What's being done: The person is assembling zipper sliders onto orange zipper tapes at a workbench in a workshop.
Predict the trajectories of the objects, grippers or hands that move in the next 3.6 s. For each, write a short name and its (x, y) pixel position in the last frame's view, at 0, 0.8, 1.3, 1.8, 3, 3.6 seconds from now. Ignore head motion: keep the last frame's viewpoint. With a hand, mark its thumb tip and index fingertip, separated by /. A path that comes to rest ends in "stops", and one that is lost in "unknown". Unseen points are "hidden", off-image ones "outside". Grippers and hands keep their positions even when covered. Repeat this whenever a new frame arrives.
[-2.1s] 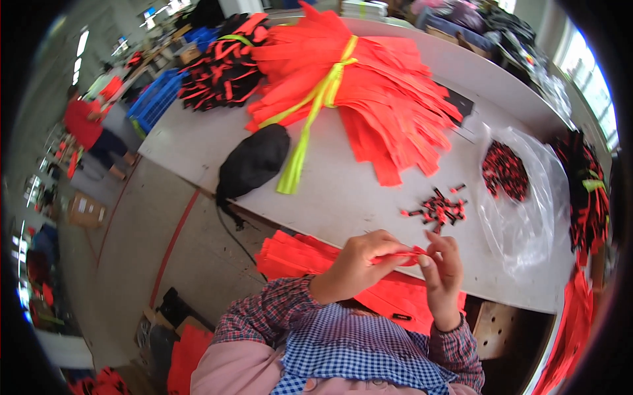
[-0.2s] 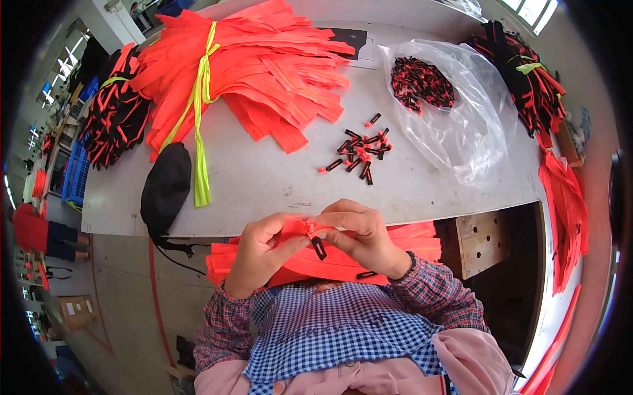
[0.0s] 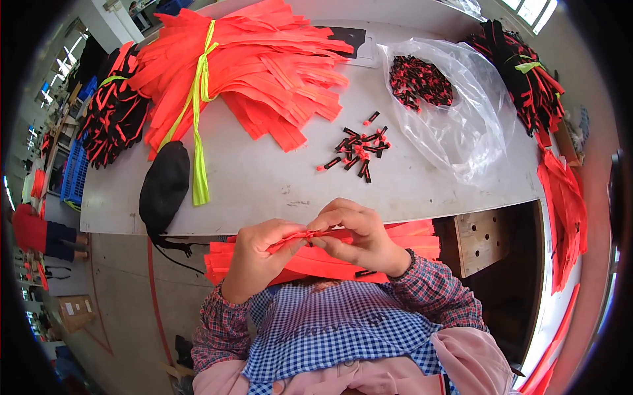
orange zipper tape: (315, 257) (314, 258) (314, 259) (315, 257) (387, 140) (342, 240)
orange slider with black pull tab: (310, 238) (311, 245) (315, 245) (315, 258) (332, 252) (276, 266)
left hand: (301, 242)/(304, 229) (304, 246)/(311, 236) (309, 246)/(313, 235) (313, 250)/(316, 239) (342, 237)/(347, 225) (280, 260)/(276, 239)
right hand: (319, 246)/(312, 229) (316, 254)/(312, 239) (319, 254)/(319, 241) (316, 257)/(322, 246) outside (471, 221)/(477, 222)

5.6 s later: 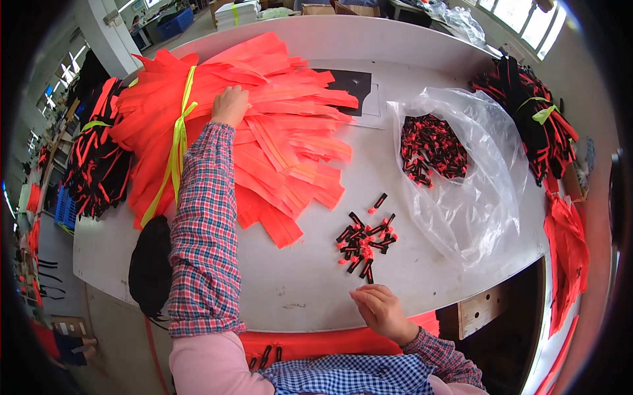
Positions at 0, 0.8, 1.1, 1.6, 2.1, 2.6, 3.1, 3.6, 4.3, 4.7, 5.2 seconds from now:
orange zipper tape: (237, 104) (248, 312) (246, 336) (257, 349) (271, 344) (269, 341) (266, 334) (274, 355) (269, 345) (271, 348) (272, 354)
orange slider with black pull tab: hidden hidden hidden hidden hidden (344, 248) (360, 317) (346, 356) (337, 366) (326, 376) (312, 381)
left hand: (247, 102)/(242, 97) (288, 328)/(283, 315) (297, 349)/(300, 334) (313, 364)/(311, 354) (322, 360)/(328, 358) (314, 354)/(311, 347) (309, 345)/(304, 336) (324, 358)/(324, 353) (321, 359)/(322, 350) (310, 362)/(313, 344) (317, 370)/(325, 353)
right hand: (359, 302)/(354, 292) (291, 330)/(288, 319) (308, 351)/(307, 336) (317, 362)/(318, 357) (333, 330)/(327, 338) (342, 256)/(342, 249) (364, 319)/(360, 315) (346, 363)/(342, 351) (341, 361)/(343, 343) (334, 368)/(327, 364) (329, 369)/(333, 371)

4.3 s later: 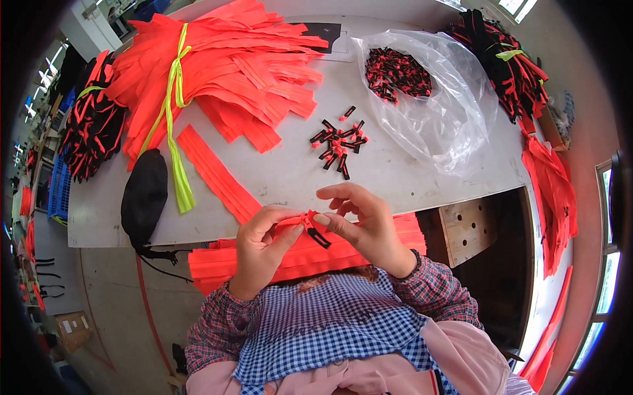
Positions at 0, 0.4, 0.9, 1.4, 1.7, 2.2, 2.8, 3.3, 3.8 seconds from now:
orange slider with black pull tab: (316, 234) (306, 243) (292, 250) (273, 238) (282, 254) (284, 255) (285, 252) (283, 251) (295, 232)
left hand: (300, 227)/(300, 214) (287, 223)/(290, 202) (295, 234)/(303, 215) (298, 241)/(297, 224) (295, 251)/(299, 235) (303, 256)/(304, 240) (304, 254)/(305, 238) (304, 249)/(303, 235) (313, 243)/(303, 226)
right hand: (320, 223)/(320, 203) (313, 230)/(306, 227) (308, 232)/(313, 237) (308, 238)/(303, 227) (304, 256)/(304, 238) (306, 261)/(306, 243) (307, 256)/(309, 242) (305, 252)/(309, 243) (309, 225)/(312, 228)

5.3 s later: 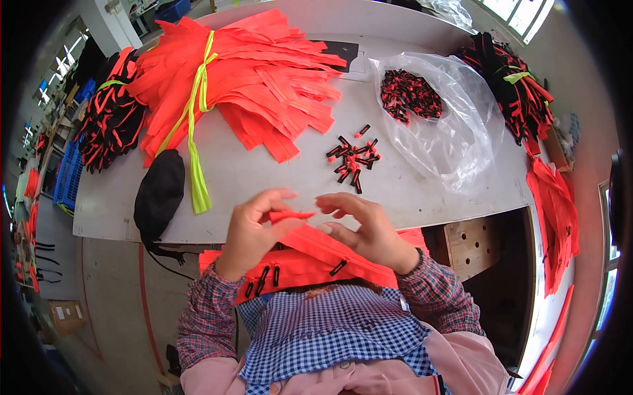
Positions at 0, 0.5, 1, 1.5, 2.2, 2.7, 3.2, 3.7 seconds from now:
orange zipper tape: (316, 247) (299, 249) (309, 254) (308, 246) (313, 245) (325, 251) stops
orange slider with black pull tab: hidden hidden hidden (335, 176) (338, 151) (335, 214) (326, 225) (312, 237)
left hand: (294, 219)/(289, 197) (306, 224)/(307, 208) (311, 227)/(310, 218) (298, 226)/(298, 217) (291, 221)/(291, 213) (315, 227)/(317, 214) (312, 231)/(318, 218) (298, 225)/(302, 212)
right hand: (329, 222)/(327, 204) (319, 224)/(311, 217) (318, 226)/(317, 227) (324, 176)/(323, 176) (340, 159)/(340, 159) (333, 223)/(334, 211) (322, 234)/(329, 217) (324, 226)/(314, 222)

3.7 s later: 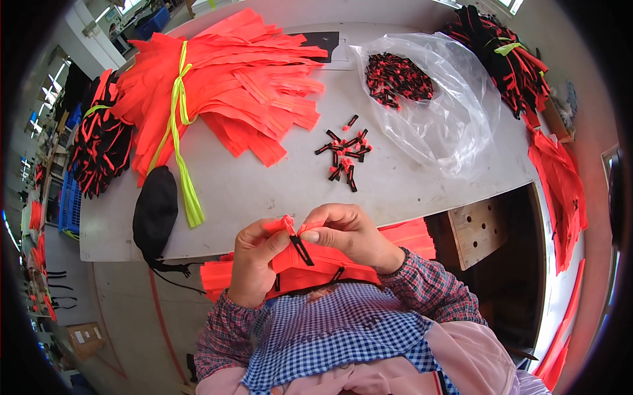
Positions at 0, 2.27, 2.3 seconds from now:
orange zipper tape: (316, 262) (309, 272) (309, 272)
left hand: (286, 235)/(289, 222) (305, 259)/(303, 247) (304, 259)/(302, 248)
right hand: (311, 236)/(301, 232) (309, 265)/(309, 253) (309, 265)/(310, 254)

